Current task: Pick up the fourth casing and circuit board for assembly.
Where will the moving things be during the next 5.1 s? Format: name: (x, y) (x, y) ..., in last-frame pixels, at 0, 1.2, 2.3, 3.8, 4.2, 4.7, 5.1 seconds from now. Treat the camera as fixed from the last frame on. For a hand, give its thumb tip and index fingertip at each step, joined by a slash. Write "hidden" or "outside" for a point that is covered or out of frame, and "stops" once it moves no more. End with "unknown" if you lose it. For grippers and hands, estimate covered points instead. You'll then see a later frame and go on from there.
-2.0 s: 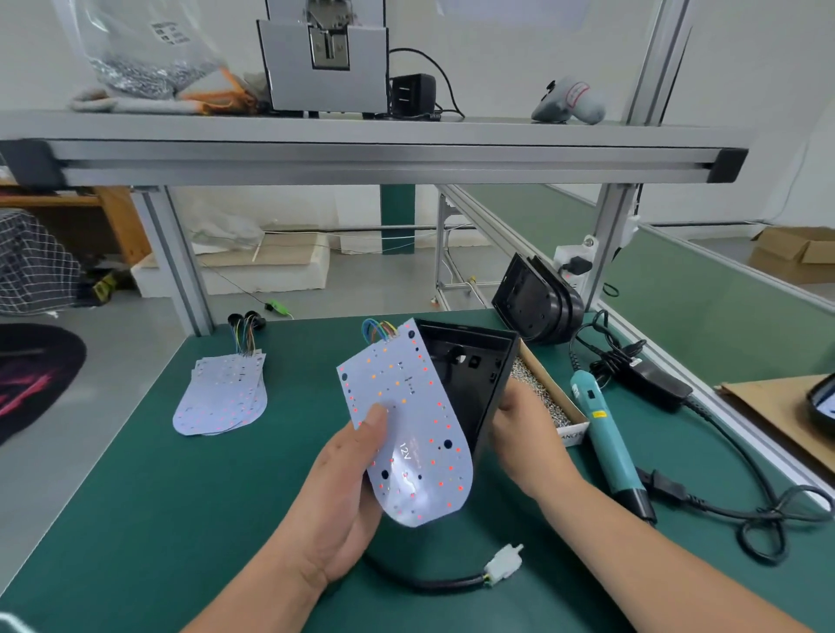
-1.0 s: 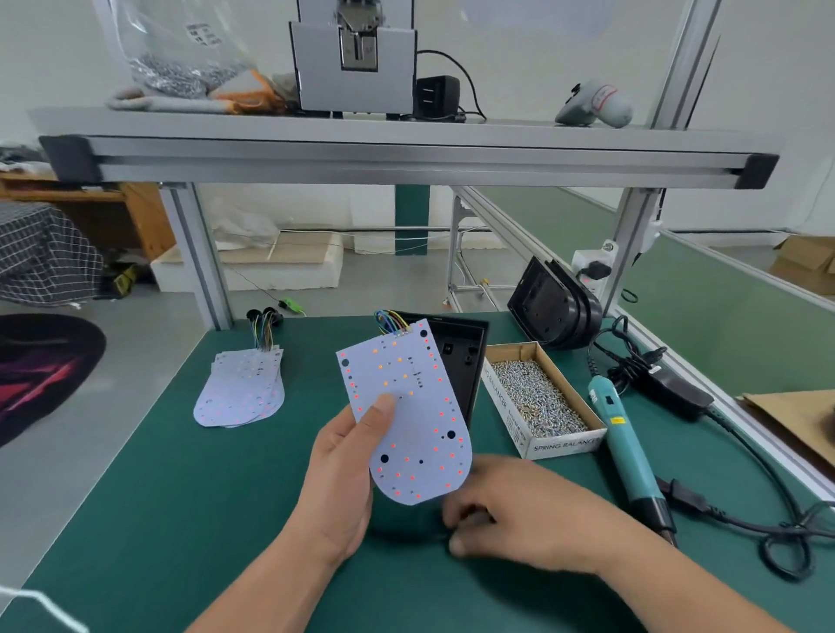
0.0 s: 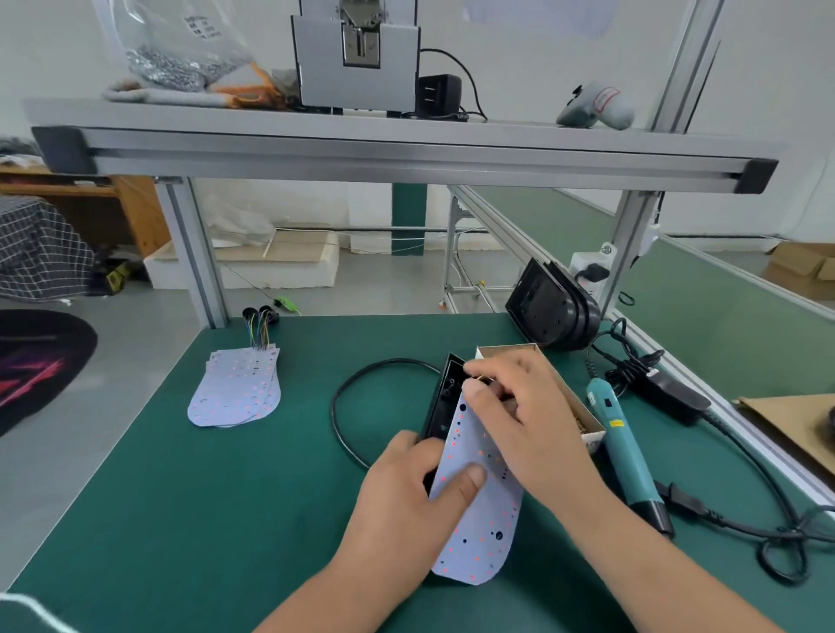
white LED circuit board: (479, 489) (521, 527) (531, 528) (535, 544) (519, 521) (486, 480) (466, 433)
black plastic casing: (442, 411) (438, 453) (436, 459) (438, 451) (441, 430) (417, 407) (408, 410)
black cable with white connector: (352, 378) (321, 378) (311, 381) (322, 372) (321, 370) (316, 368) (314, 370)
left hand: (473, 467)/(453, 484) (413, 451)/(426, 394) (414, 434)/(435, 400) (418, 427)/(433, 392) (405, 422)/(425, 394) (386, 409)/(399, 382) (400, 408)/(402, 390)
right hand: (471, 382)/(464, 370) (460, 397)/(448, 384) (473, 398)/(463, 397) (469, 397)/(462, 396) (512, 428)/(534, 409) (504, 468)/(522, 445) (488, 425)/(490, 417)

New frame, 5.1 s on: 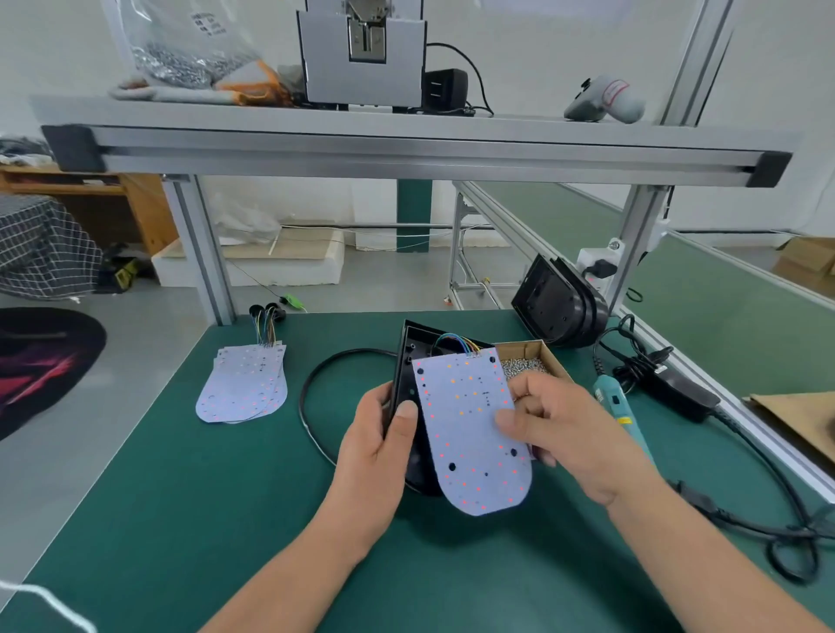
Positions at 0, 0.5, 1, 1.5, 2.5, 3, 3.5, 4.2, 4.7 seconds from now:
white LED circuit board: (472, 429) (446, 414) (454, 430) (464, 466) (452, 463) (454, 468) (458, 466) (456, 474) (442, 476)
black plastic casing: (415, 407) (444, 417) (454, 431) (464, 466) (452, 463) (455, 469) (458, 468) (458, 474) (438, 477)
black cable with white connector: (321, 367) (322, 367) (330, 370) (362, 379) (386, 371) (394, 366) (391, 367) (393, 366) (403, 367)
left hand: (406, 405)/(408, 386) (431, 425)/(413, 397) (429, 443)/(421, 408) (447, 446)/(447, 413) (432, 414)/(442, 399) (433, 423)/(430, 395) (437, 435)/(430, 400) (428, 425)/(431, 403) (419, 419)/(430, 410)
right hand: (494, 422)/(497, 414) (481, 407)/(482, 418) (484, 377)/(492, 340) (487, 383)/(467, 354) (477, 380)/(494, 403) (466, 405)/(463, 385) (469, 401)/(466, 385) (471, 401)/(466, 389) (455, 445)/(431, 437)

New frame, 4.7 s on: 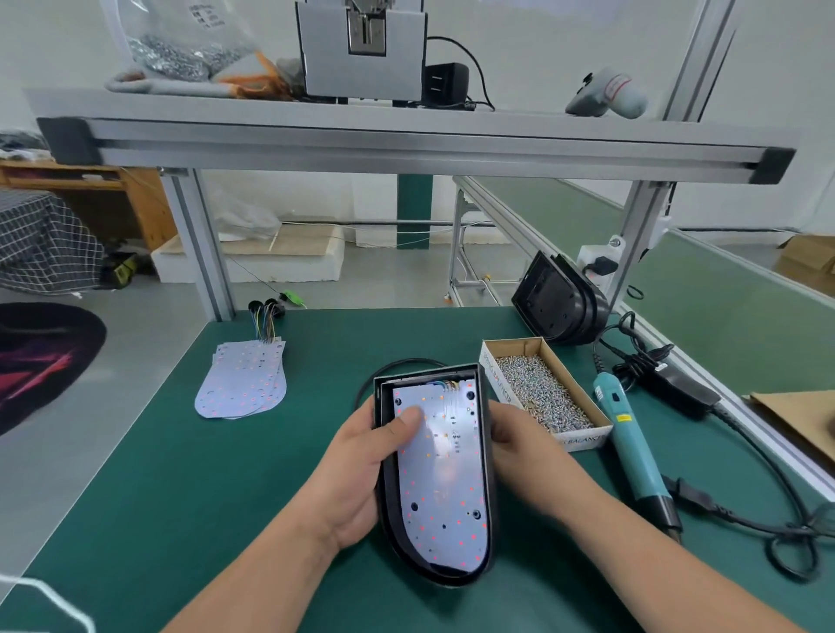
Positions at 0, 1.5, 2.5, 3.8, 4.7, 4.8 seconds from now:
white LED circuit board: (441, 472) (414, 453) (434, 466) (450, 478) (444, 468) (444, 476)
black plastic casing: (437, 474) (419, 456) (436, 468) (447, 483) (440, 472) (441, 480)
black cable with white connector: (402, 363) (460, 375) (337, 394) (398, 357) (390, 356) (386, 355)
left hand: (418, 415)/(429, 406) (394, 387)/(429, 388) (411, 403)/(443, 406) (427, 411)/(446, 411) (413, 403)/(441, 406) (414, 407)/(443, 409)
right hand: (454, 441)/(430, 433) (467, 410)/(476, 414) (464, 426)/(466, 440) (481, 445)/(469, 456) (465, 436)/(460, 433) (467, 437)/(461, 438)

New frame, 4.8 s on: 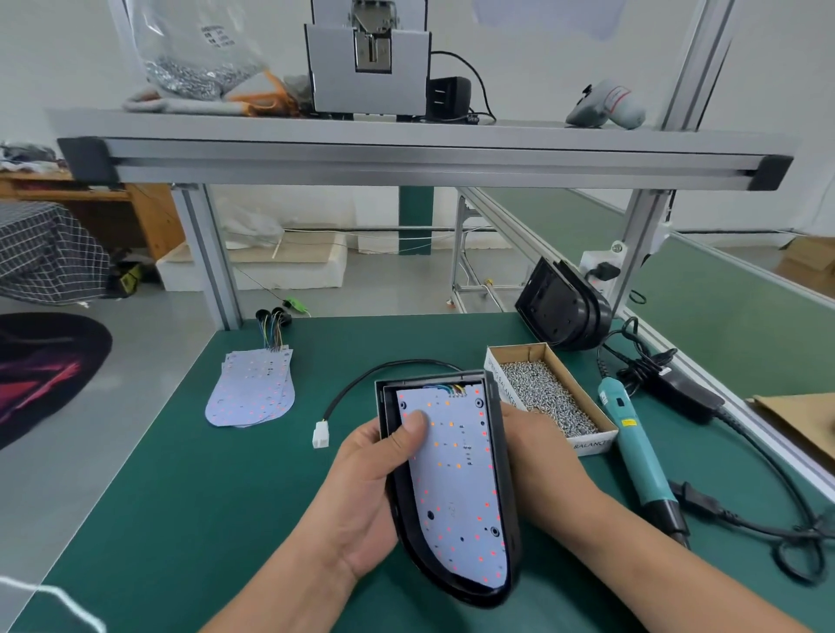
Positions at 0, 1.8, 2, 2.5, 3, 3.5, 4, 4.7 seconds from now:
white LED circuit board: (453, 482) hidden hidden hidden (442, 479) (463, 481) (465, 477) (470, 476)
black plastic casing: (450, 486) (402, 485) (409, 486) (425, 490) (449, 489) (458, 484) (461, 483) (466, 481)
black cable with white connector: (394, 363) (433, 367) (435, 367) (432, 365) (428, 365) (424, 359) (417, 350) (412, 349)
left hand: (423, 414)/(450, 415) (422, 436)/(440, 441) unknown
right hand: (475, 443)/(469, 444) (448, 423)/(457, 423) (453, 422)/(459, 422) (453, 422)/(451, 402) (467, 418)/(457, 391) (503, 413)/(467, 384) (514, 410)/(474, 379) (518, 405)/(486, 375)

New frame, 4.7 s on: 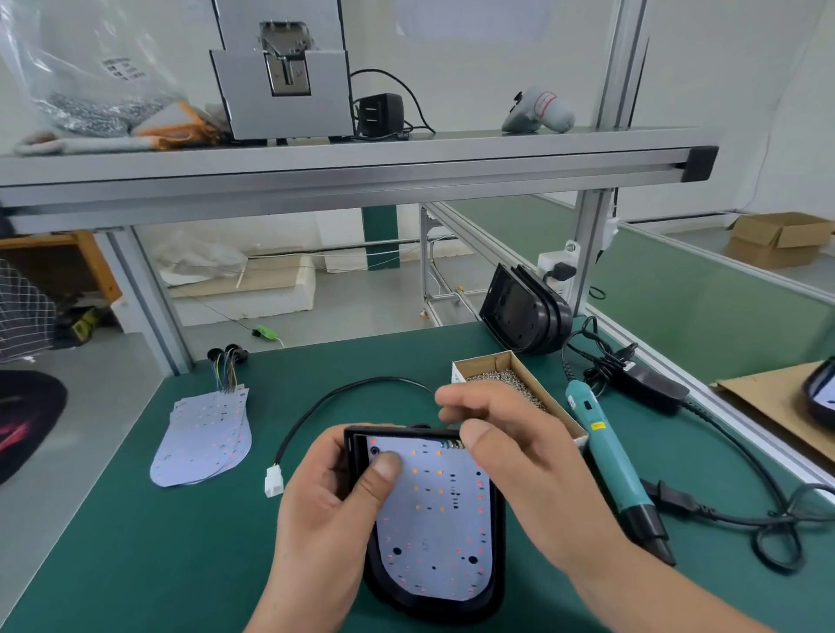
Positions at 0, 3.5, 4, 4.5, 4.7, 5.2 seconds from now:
white LED circuit board: (432, 516) hidden hidden hidden (404, 544) (441, 548)
black plastic casing: (428, 522) hidden hidden (387, 526) (419, 535) (440, 548)
black cable with white connector: (359, 382) (396, 399) (396, 401) (405, 396) (374, 394) (372, 379)
right hand: (472, 433)/(437, 403) (417, 457)/(415, 428) (420, 450)/(416, 426) (419, 455)/(415, 433) (423, 470)/(428, 444) (439, 435)/(457, 464)

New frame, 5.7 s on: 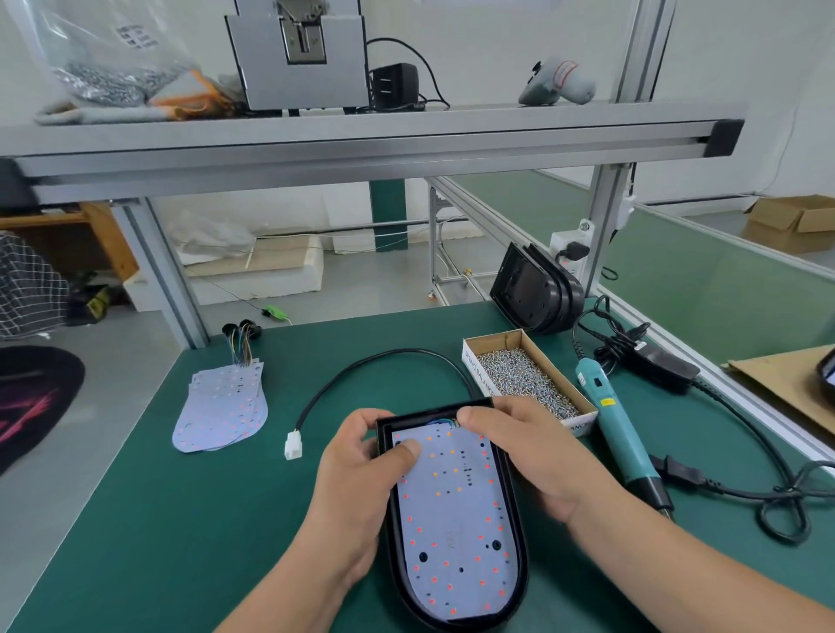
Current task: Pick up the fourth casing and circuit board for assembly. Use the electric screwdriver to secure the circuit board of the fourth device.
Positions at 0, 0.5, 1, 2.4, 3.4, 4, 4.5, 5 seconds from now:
white LED circuit board: (454, 517) (446, 518) (433, 511) (449, 525) stops
black plastic casing: (453, 516) (445, 518) (432, 510) (449, 523) stops
teal electric screwdriver: (621, 433) (621, 433) (627, 446) (675, 382) (675, 383) (631, 378) (544, 350) (553, 369)
small silver screw: hidden hidden hidden hidden hidden hidden (415, 460) (434, 469)
left hand: (419, 448)/(408, 428) (400, 459)/(388, 450) (390, 467)/(383, 436) (525, 406)/(533, 417) (531, 379)/(530, 395) (416, 428)/(423, 426) (418, 474)/(427, 457) (435, 492)/(440, 469)
right hand: (461, 415)/(450, 436) (451, 409)/(455, 407) (575, 414)/(612, 395) (651, 360)/(615, 353) (640, 351)/(621, 355) (601, 340)/(591, 338) (530, 297)/(526, 300) (535, 320)/(537, 328)

